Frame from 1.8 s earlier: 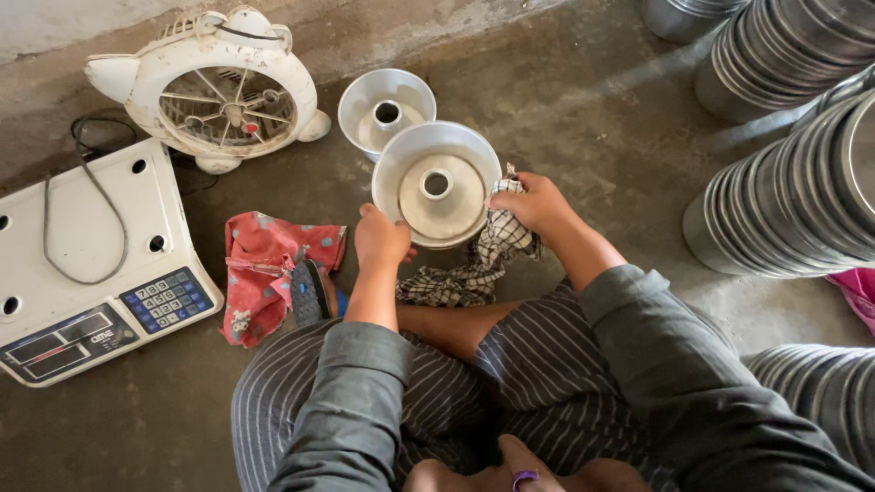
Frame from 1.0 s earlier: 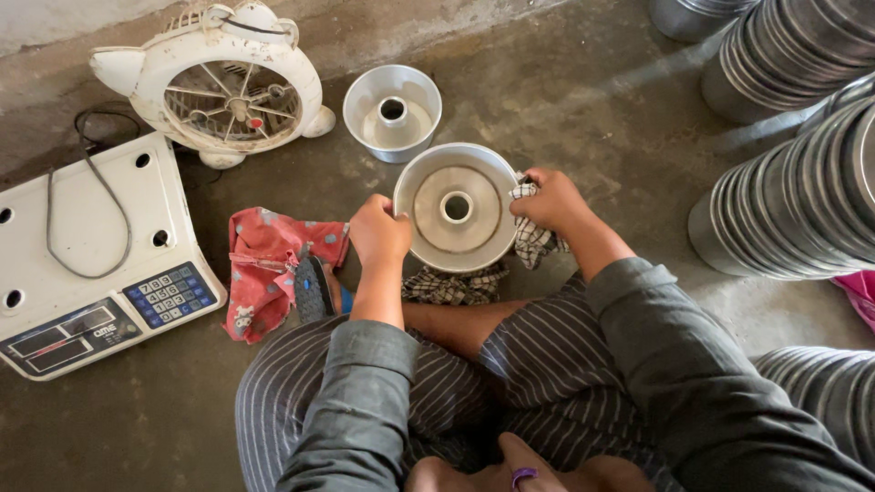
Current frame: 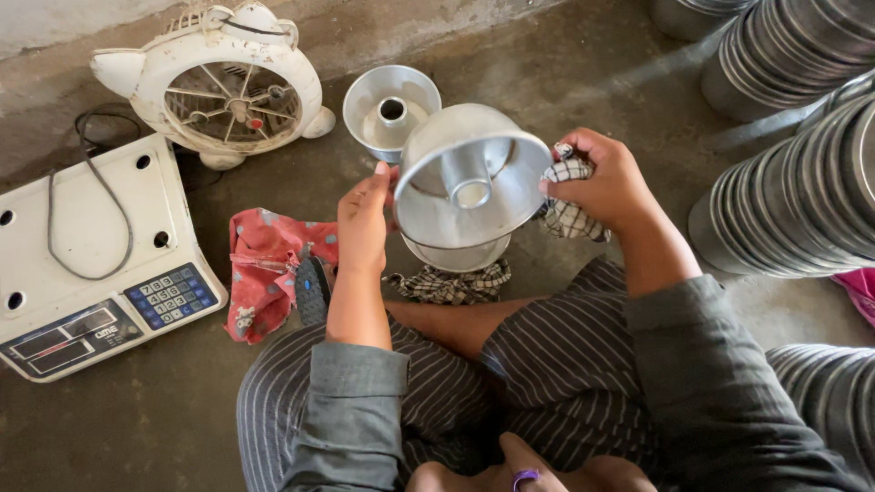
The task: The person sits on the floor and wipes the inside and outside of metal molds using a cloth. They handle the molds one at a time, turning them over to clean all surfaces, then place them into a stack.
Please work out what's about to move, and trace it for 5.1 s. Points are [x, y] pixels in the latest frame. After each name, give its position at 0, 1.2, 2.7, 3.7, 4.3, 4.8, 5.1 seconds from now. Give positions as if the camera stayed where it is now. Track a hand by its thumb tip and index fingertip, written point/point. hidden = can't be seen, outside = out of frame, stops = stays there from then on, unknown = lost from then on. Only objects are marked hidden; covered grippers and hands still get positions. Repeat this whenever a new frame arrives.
aluminum tube cake mold: [469, 178] [453, 197] [531, 218] [483, 215] [425, 185] [437, 178] [451, 188]
black and white checkered cloth: [569, 198] [548, 195] hidden [523, 240] [470, 204] [455, 243] [573, 159]
left hand: [380, 173]/[399, 178] [376, 172]/[404, 166] [502, 254]/[487, 207] [442, 222]/[452, 197] [377, 190]/[399, 182] [359, 182]/[395, 168] [339, 164]/[387, 151]
right hand: [543, 189]/[555, 162] [527, 181]/[539, 161] [508, 177]/[499, 160] [498, 188]/[480, 191] [446, 244]/[448, 241] [450, 284]/[443, 247] [548, 158]/[528, 148]

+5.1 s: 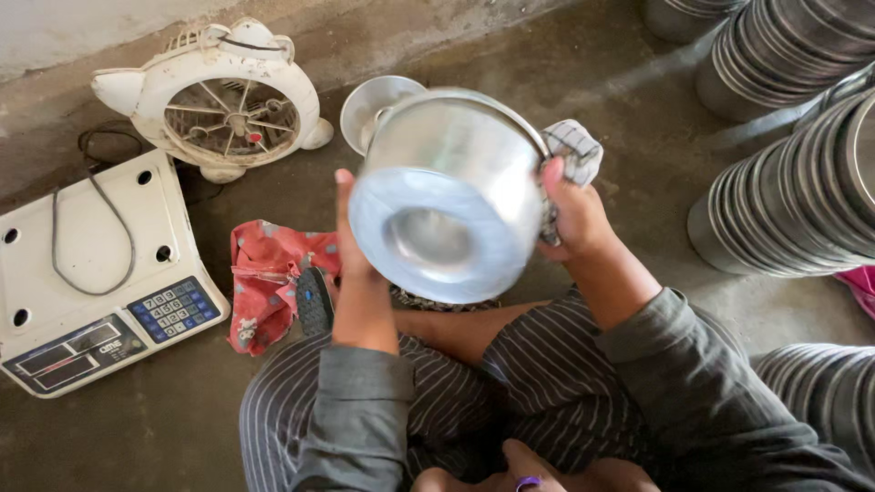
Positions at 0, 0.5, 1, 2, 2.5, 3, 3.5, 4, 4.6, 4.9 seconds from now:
aluminum tube cake mold: [448, 195] [424, 170] [455, 185] [447, 148] [421, 165] [629, 49] outside outside stops
aluminum tube cake mold: [478, 250] [478, 250] [478, 250] [478, 250] [478, 250] [478, 250] [478, 250] [474, 224] [460, 53] [475, 22]
black and white checkered cloth: [569, 164] [511, 156] [509, 224] [546, 187] [520, 162] [643, 154] [858, 210] [665, 174] [646, 178] [634, 169]
left hand: [338, 175]/[385, 160] [345, 181]/[384, 170] [396, 203]/[424, 219] [353, 207]/[399, 177] [483, 228]/[477, 215] [468, 218]/[452, 178] [382, 188]/[359, 175] [418, 225]/[415, 225] [399, 140]/[310, 62] [404, 146]/[345, 46]
right hand: [544, 164]/[524, 155] [509, 193]/[505, 174] [500, 210]/[485, 189] [545, 181]/[517, 169] [491, 177]/[498, 138] [663, 112]/[668, 100] outside [713, 144]/[684, 134] [680, 147]/[670, 145] [656, 139]/[656, 138]

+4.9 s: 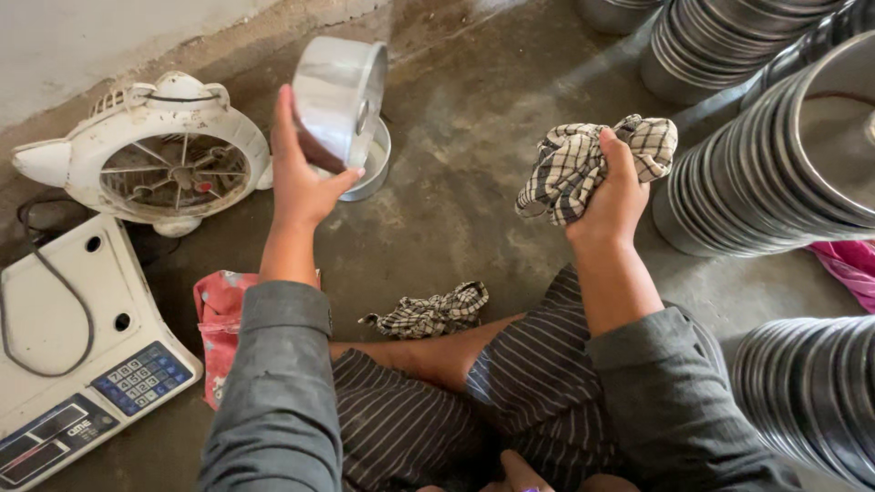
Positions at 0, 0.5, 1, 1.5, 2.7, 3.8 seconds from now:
aluminum tube cake mold: [338, 104] [376, 94] [269, 128] [374, 281] [397, 283] [370, 288]
black and white checkered cloth: [591, 167] [582, 165] [565, 161] [373, 185] [473, 298] [429, 232]
left hand: [361, 172]/[283, 82] [369, 178]/[305, 85] [231, 141]/[228, 131] [281, 230]/[333, 208] [365, 262]/[423, 242] [365, 239]/[389, 231]
right hand: [607, 135]/[608, 133] [597, 136]/[595, 132] [640, 111]/[591, 105] [408, 232]/[390, 201] [440, 232]/[428, 217] [397, 285]/[387, 262]

